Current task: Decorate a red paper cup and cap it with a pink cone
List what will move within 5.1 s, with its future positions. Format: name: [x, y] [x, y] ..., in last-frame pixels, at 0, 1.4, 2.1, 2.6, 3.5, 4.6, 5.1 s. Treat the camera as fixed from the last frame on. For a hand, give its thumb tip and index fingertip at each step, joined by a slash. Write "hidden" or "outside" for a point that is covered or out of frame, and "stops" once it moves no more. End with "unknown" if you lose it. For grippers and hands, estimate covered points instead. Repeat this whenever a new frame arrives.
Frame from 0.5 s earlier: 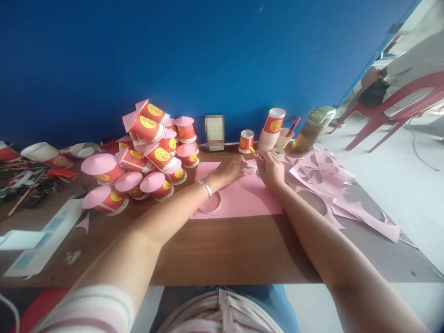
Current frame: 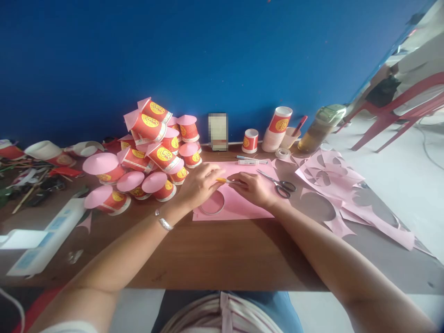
white marker pen: [233, 182] [255, 164] [237, 176] [232, 179] [230, 180] [229, 182] [229, 183]
yellow pen cap: [221, 179] [236, 177] stops
left hand: [221, 181]/[222, 172] [205, 186]/[210, 183] [210, 210]/[213, 187] [212, 213]/[215, 189] [211, 215]/[209, 192] stops
right hand: [230, 183]/[228, 181] [252, 160]/[250, 164] [238, 171]/[237, 173] [232, 174]/[231, 179] [227, 175]/[229, 183] [226, 179]/[228, 184] [226, 179]/[230, 185]

